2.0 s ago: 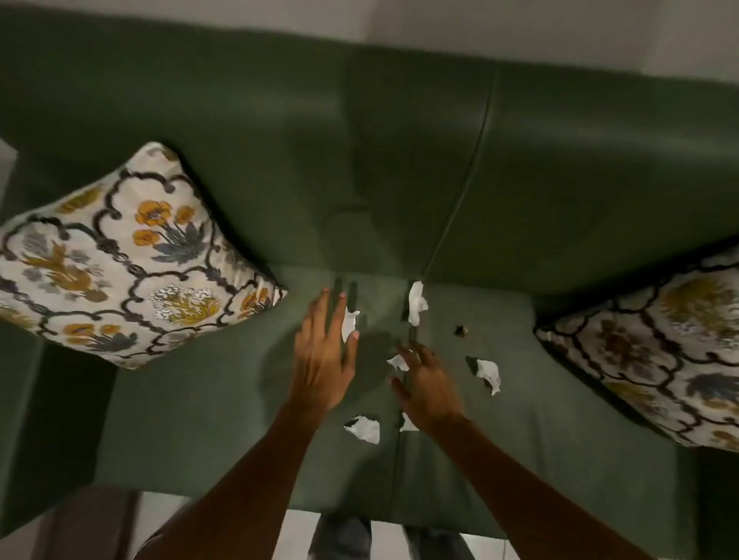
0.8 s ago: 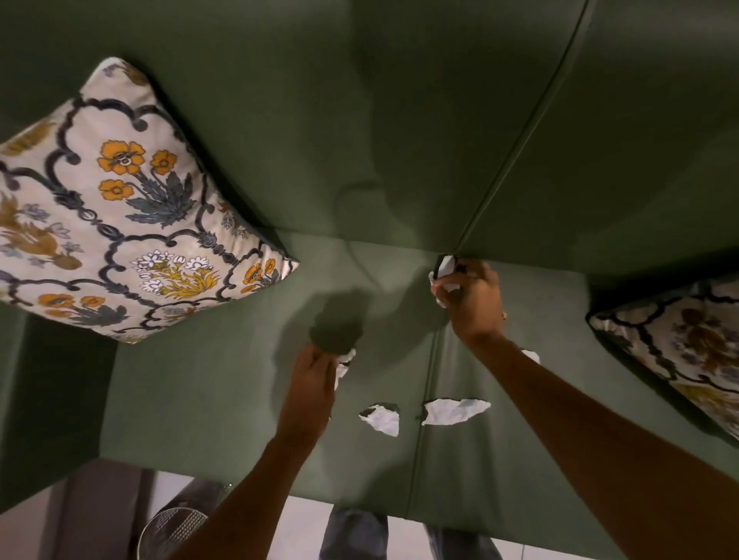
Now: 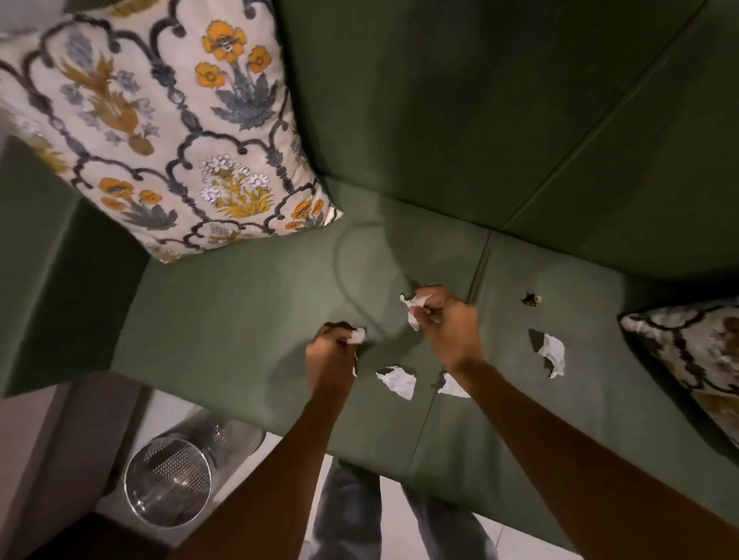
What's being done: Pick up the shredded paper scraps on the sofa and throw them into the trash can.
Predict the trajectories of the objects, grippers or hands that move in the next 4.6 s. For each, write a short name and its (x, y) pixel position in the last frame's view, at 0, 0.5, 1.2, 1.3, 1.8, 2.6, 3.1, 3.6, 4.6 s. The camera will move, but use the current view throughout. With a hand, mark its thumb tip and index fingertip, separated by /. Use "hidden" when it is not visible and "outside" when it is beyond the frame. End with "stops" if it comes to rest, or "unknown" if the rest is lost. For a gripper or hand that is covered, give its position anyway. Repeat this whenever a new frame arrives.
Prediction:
white paper scrap: (357, 336) (254, 418) (142, 495) hidden hidden hidden hidden hidden hidden
white paper strip: (416, 308) (290, 373) (147, 481) (156, 475) hidden hidden hidden hidden hidden
white paper scrap: (398, 382) (398, 382) (398, 382) (398, 382) (398, 382) (398, 382) (411, 385) (540, 322) (409, 341)
long white paper scrap: (453, 388) (453, 388) (453, 388) (453, 388) (453, 388) (453, 388) (453, 394) (546, 348) (432, 339)
curled white paper scrap: (553, 353) (553, 353) (553, 353) (553, 353) (553, 353) (553, 353) (553, 353) (560, 366) (440, 357)
left hand: (357, 343)/(359, 340) (256, 428)/(251, 420) (143, 497)/(143, 497) (151, 494)/(142, 490) (138, 486)/(130, 480) (388, 395)/(387, 362) (402, 387)/(407, 382) (537, 324)/(538, 321) (399, 348)/(409, 337)
right hand: (418, 312)/(416, 316) (288, 381)/(291, 379) (150, 486)/(156, 484) (155, 493)/(163, 466) (157, 480)/(158, 444) (436, 394)/(433, 363) (465, 399)/(457, 388) (554, 367)/(555, 355) (445, 349)/(437, 340)

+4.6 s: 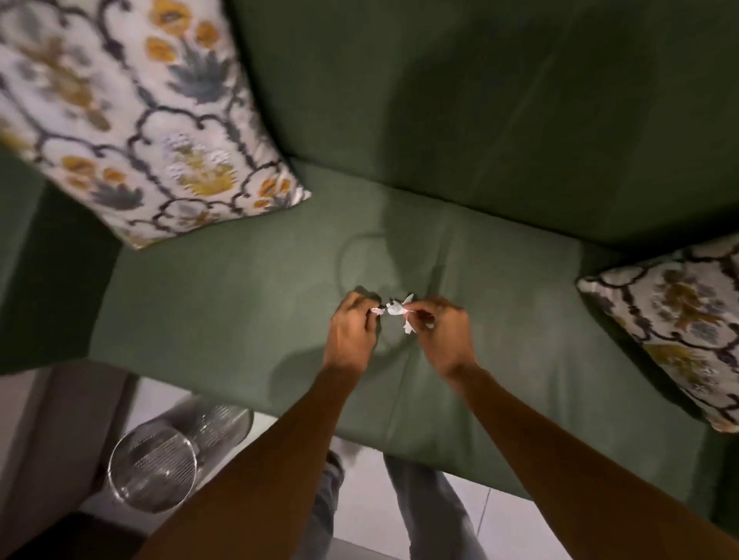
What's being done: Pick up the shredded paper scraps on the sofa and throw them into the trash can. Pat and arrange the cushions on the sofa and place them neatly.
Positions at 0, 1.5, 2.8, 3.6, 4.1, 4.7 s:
long white paper scrap: (400, 308) (154, 455) hidden hidden hidden hidden
floral cushion: (133, 115) (133, 115) (175, 117) (271, 125) (243, 143) (243, 143)
left hand: (368, 317)/(377, 307) (119, 484)/(106, 468) (21, 152)/(57, 175) (107, 97)/(148, 100) (286, 239)/(287, 270) (629, 286)/(573, 256)
right hand: (411, 316)/(404, 308) (128, 476)/(135, 452) (196, 112)/(243, 112) (287, 167)/(321, 172) (391, 241)/(422, 238) (690, 366)/(685, 365)

